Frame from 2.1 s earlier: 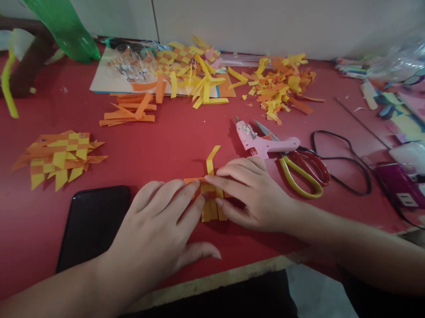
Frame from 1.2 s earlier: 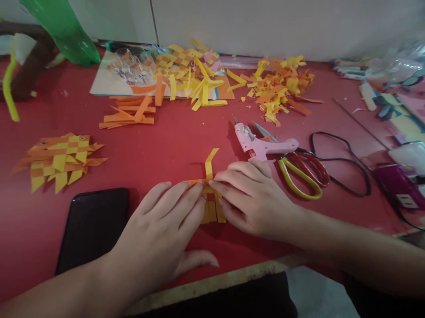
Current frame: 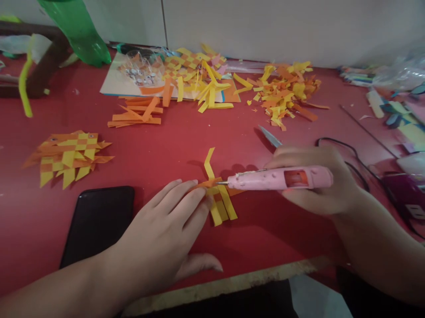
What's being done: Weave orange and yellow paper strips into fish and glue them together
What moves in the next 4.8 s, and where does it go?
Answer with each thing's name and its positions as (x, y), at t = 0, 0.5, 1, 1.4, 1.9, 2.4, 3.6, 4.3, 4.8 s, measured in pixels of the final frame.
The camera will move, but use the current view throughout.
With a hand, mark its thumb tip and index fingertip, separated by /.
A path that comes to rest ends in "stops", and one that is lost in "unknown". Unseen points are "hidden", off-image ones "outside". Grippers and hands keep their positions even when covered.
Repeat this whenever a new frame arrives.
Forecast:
pink hot glue gun: (278, 179) (262, 177) (261, 176) (261, 178) (263, 178) (252, 181) (261, 156) stops
left hand: (223, 267)/(210, 199) (223, 264)/(210, 201) (223, 264)/(209, 202) (222, 261)/(210, 200) (223, 260)/(211, 199) (222, 260)/(211, 197) (222, 261)/(210, 199) (222, 263)/(209, 198) (221, 256)/(214, 193)
right hand: (280, 181)/(272, 182) (275, 179)/(269, 183) (275, 178)/(272, 183) (273, 179)/(270, 184) (272, 179)/(276, 187) (265, 184)/(288, 186) (216, 162)/(209, 151) (231, 204)/(221, 201) (234, 210)/(222, 209)

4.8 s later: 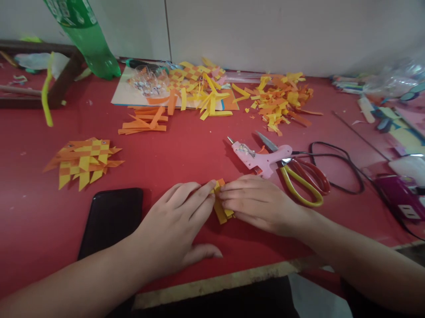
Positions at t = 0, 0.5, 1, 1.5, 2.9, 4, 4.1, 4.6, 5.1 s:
woven orange and yellow paper strips: (219, 196) (219, 196) (221, 197) (219, 192) (216, 218) (216, 217) (216, 213) (216, 211) (217, 220)
left hand: (223, 253)/(215, 194) (230, 274)/(218, 192) (228, 286)/(218, 192) (229, 264)/(212, 183) (211, 221)/(206, 205) (204, 205)/(202, 206) (206, 203)/(204, 207) (214, 206)/(213, 194) (215, 216)/(208, 227)
right hand: (234, 210)/(223, 209) (235, 217)/(229, 218) (240, 217)/(228, 212) (236, 201)/(228, 195) (220, 218)/(223, 204) (221, 208)/(220, 206) (221, 210)/(220, 203) (229, 209)/(225, 199) (228, 212)/(228, 212)

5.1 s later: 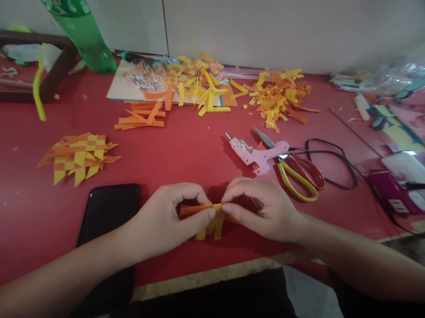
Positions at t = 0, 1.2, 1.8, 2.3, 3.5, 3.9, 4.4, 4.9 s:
woven orange and yellow paper strips: (214, 215) (212, 215) (217, 189) (221, 193) (216, 218) (215, 208) (216, 217) (210, 228)
left hand: (213, 210)/(205, 222) (214, 207)/(215, 203) (205, 187)/(200, 177) (213, 196)/(201, 178) (211, 202)/(214, 188) (218, 208)/(210, 177) (215, 221)/(221, 184) (214, 223)/(225, 193)
right hand: (226, 206)/(225, 207) (217, 221)/(224, 218) (221, 200)/(230, 201) (234, 183)/(235, 188) (221, 211)/(216, 189) (227, 203)/(221, 201) (221, 206)/(223, 195) (224, 212)/(221, 215)

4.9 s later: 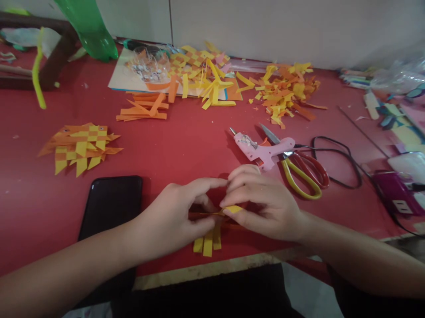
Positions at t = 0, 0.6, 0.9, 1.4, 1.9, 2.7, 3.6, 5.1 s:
woven orange and yellow paper strips: (212, 223) (209, 193) (213, 194) (212, 195) (216, 204) (213, 202) (217, 198) (216, 199)
left hand: (216, 218)/(228, 188) (209, 184)/(204, 184) (217, 188)/(206, 179) (215, 185)/(201, 174) (221, 201)/(213, 182) (216, 194)/(206, 174) (222, 196)/(209, 171) (218, 195)/(206, 173)
right hand: (227, 206)/(224, 209) (224, 207)/(230, 196) (213, 206)/(226, 190) (245, 180)/(239, 185) (215, 211)/(221, 196) (261, 169)/(256, 175) (222, 200)/(230, 197) (226, 196)/(221, 197)

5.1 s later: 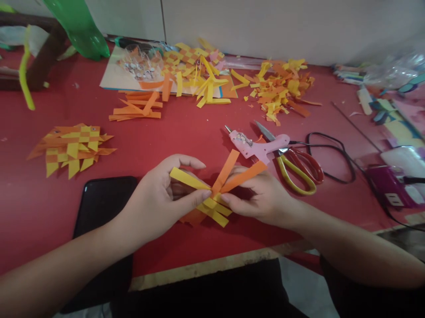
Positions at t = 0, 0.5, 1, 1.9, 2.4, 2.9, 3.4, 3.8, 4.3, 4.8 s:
woven orange and yellow paper strips: (212, 197) (209, 197) (201, 185) (214, 211) (213, 204) (213, 204) (205, 194) (207, 185) (212, 176) (211, 177)
left hand: (213, 193)/(201, 171) (210, 188)/(195, 169) (201, 175)/(187, 163) (208, 205)/(210, 182) (199, 198)/(203, 175) (202, 199)/(204, 179) (203, 187)/(196, 173) (203, 177)/(197, 164) (206, 179)/(190, 162) (206, 180)/(178, 144)
right hand: (221, 194)/(217, 195) (231, 183)/(234, 190) (268, 141)/(267, 161) (260, 156)/(253, 168) (247, 172)/(242, 183) (237, 179)/(235, 186) (323, 115)/(296, 143) (256, 165)/(260, 152) (234, 175)/(248, 159) (234, 173)/(243, 175)

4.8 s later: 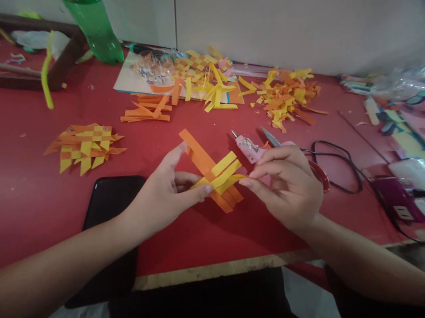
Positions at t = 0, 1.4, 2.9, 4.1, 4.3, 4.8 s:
pink hot glue gun: (255, 152) (255, 152) (255, 152) (260, 158) (255, 148) (248, 189)
woven orange and yellow paper strips: (217, 180) (217, 181) (225, 187) (200, 159) (198, 160) (198, 153)
left hand: (213, 183)/(186, 146) (213, 182)/(189, 153) (220, 195)/(195, 145) (200, 168)/(191, 168) (195, 164)/(192, 169) (188, 151)/(188, 161)
right hand: (241, 177)/(250, 180) (226, 221)/(230, 223) (223, 200)/(217, 196) (276, 159)/(259, 148) (275, 156)/(261, 143) (247, 185)/(241, 173)

